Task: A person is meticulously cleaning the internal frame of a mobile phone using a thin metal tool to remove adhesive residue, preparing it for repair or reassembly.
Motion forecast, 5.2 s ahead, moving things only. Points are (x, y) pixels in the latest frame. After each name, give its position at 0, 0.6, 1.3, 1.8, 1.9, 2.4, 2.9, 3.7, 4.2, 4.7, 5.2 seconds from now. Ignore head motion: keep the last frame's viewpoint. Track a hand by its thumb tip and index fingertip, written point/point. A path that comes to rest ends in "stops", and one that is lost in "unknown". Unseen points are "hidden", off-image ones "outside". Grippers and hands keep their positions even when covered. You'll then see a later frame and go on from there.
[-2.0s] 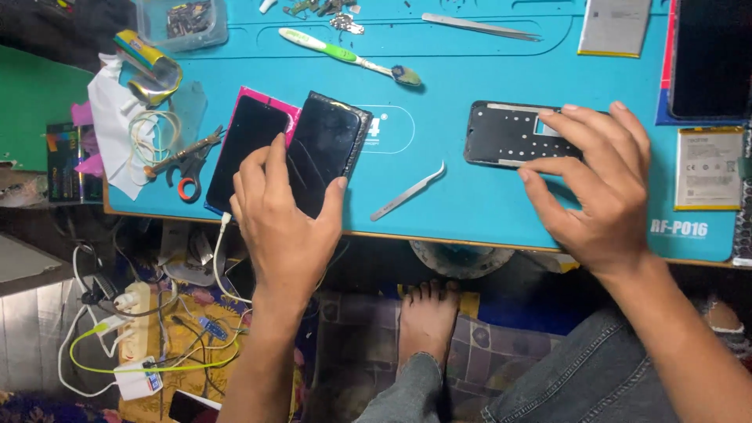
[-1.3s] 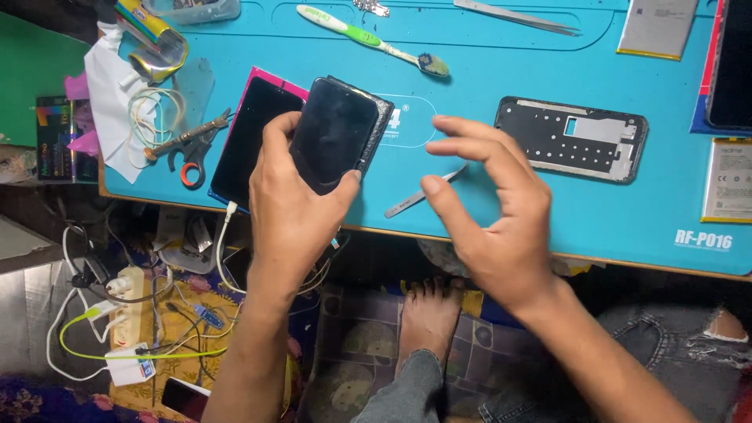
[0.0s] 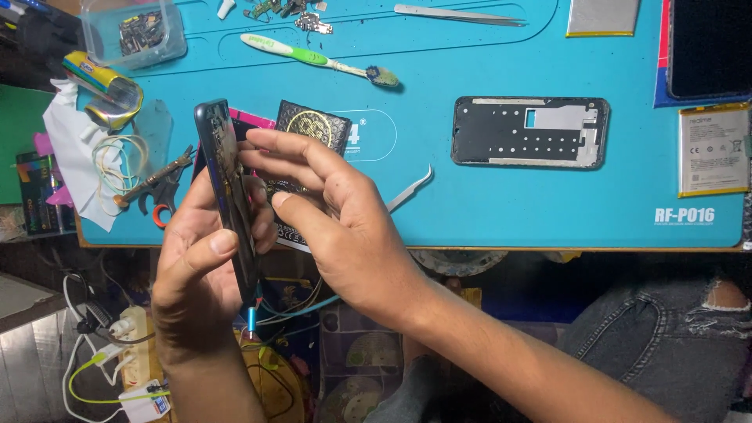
black Redmi smartphone: (231, 202) (239, 202) (285, 184) (293, 188) (293, 189) (300, 191) stops
charging cable with blue connectors: (251, 322) (259, 320) (304, 298) (317, 295) (319, 295) (323, 303) stops
left hand: (226, 237)/(247, 150) (240, 236)/(256, 149) (322, 224)/(252, 140) (334, 215)/(256, 144) (334, 213)/(259, 142) (338, 219)/(266, 143) (337, 218)/(271, 141) (343, 219)/(281, 139) stops
right hand: (280, 197)/(245, 135) (283, 180)/(267, 132) (320, 172)/(303, 146) (337, 178)/(329, 161) (346, 176)/(327, 162) (343, 194)/(330, 169) (337, 191)/(327, 166) (340, 193)/(331, 167) stops

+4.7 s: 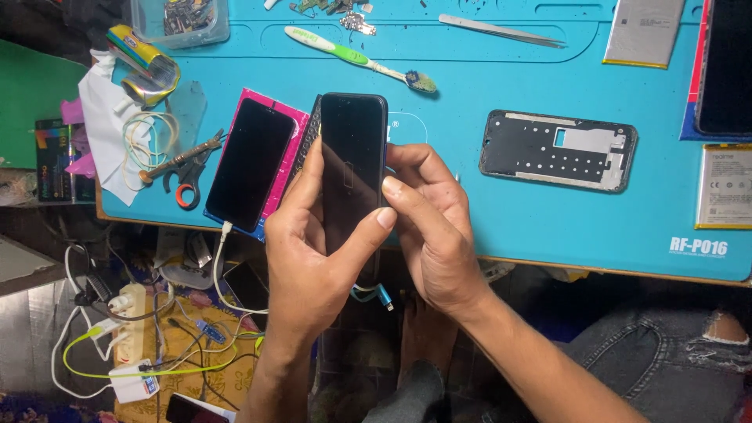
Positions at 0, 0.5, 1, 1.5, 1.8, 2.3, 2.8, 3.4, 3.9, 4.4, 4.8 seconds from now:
black Redmi smartphone: (353, 179) (351, 179) (351, 178) (349, 177) (350, 177) (349, 176) (347, 177) (347, 177) (343, 176) (303, 177) (323, 168)
charging cable with blue connectors: (365, 291) (363, 292) (364, 290) (364, 290) (364, 291) (364, 289) (362, 288) (362, 289) (359, 286) (327, 275) (333, 261)
left hand: (388, 209)/(333, 126) (386, 210)/(334, 125) (386, 210)/(330, 128) (384, 212)/(323, 130) (385, 209)/(326, 127) (383, 210)/(323, 129) (383, 209)/(324, 130) (382, 209)/(324, 131) (380, 207)/(326, 127) (339, 197)/(278, 129) (348, 190)/(295, 131)
right hand: (387, 184)/(379, 159) (385, 185)/(380, 159) (385, 184)/(380, 158) (386, 184)/(378, 158) (385, 182)/(377, 156) (384, 184)/(379, 157) (384, 183)/(376, 158) (382, 183)/(375, 158) (378, 180)/(371, 154) (376, 179)/(355, 158) (406, 173)/(390, 152)

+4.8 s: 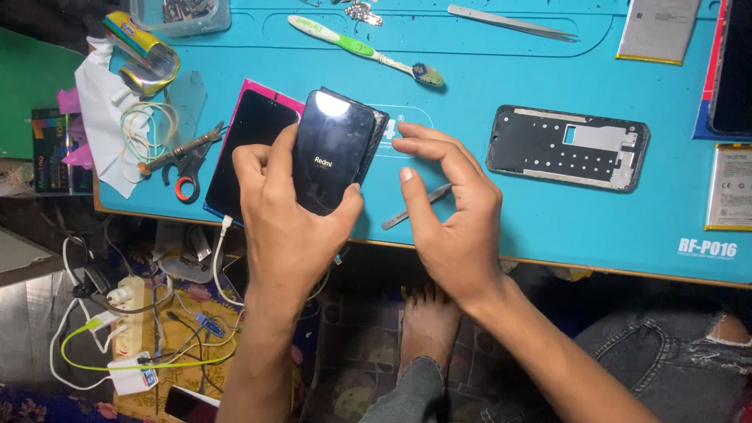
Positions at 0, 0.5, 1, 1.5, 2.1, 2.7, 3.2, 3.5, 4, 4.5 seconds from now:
black and silver phone frame: (569, 148) (569, 148) (569, 148) (569, 148) (569, 148) (568, 149) (558, 182) (559, 177) (555, 192) (552, 190)
curved metal tweezers: (423, 203) (423, 203) (423, 203) (423, 203) (423, 203) (440, 208) (460, 240) (446, 240) (446, 216) (449, 236)
charging cable with blue connectors: (334, 258) (314, 250) (294, 240) (296, 236) stops
left hand: (350, 186)/(297, 125) (352, 184)/(298, 123) (248, 207)/(255, 199) (287, 240)/(293, 236) (297, 234)/(297, 227) (441, 198)/(437, 199) (460, 220)/(462, 216) (447, 224)/(451, 215) (453, 198)/(449, 202) (453, 220)/(446, 229)
right hand: (411, 169)/(394, 148) (382, 180)/(366, 153) (337, 213)/(343, 140) (321, 237)/(326, 134) (341, 221)/(351, 132) (537, 193)/(591, 105) (530, 212)/(567, 145) (529, 200)/(564, 143) (524, 223)/(561, 158) (522, 218)/(559, 153)

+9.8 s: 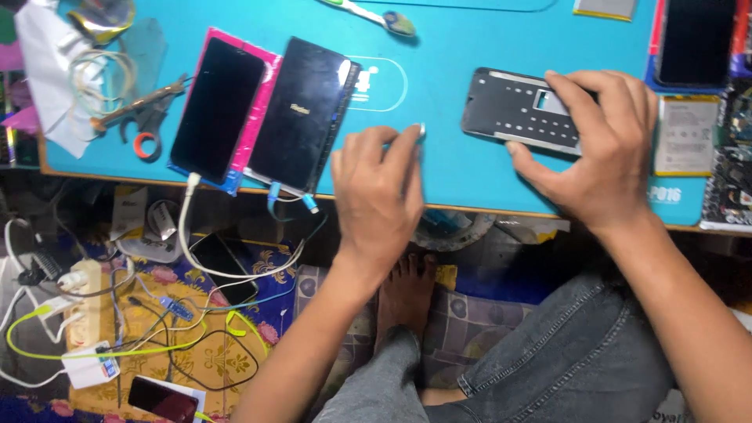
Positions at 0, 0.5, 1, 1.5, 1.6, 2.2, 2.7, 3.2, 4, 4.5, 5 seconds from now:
black and silver phone frame: (535, 112) (536, 109) (536, 109) (536, 109) (536, 109) (536, 109) (535, 125) (532, 137) stops
curved metal tweezers: (405, 147) (388, 156) (388, 156) (388, 156) (388, 156) (388, 156) (421, 151) (422, 169) stops
left hand: (417, 148)/(416, 128) (259, 193)/(259, 191) (265, 199)/(280, 203) (268, 195)/(283, 200) (270, 194)/(283, 200) (387, 181)/(377, 164) (427, 156)/(427, 151) (436, 164)/(433, 173) (437, 160)/(431, 170) (441, 157)/(433, 170) (438, 158)/(427, 173)
right hand: (513, 137)/(552, 78) (428, 164)/(447, 104) (304, 193)/(291, 79) (301, 191)/(289, 79) (301, 191)/(289, 78) (532, 146)/(580, 66) (518, 160)/(575, 89) (514, 168)/(564, 99) stops

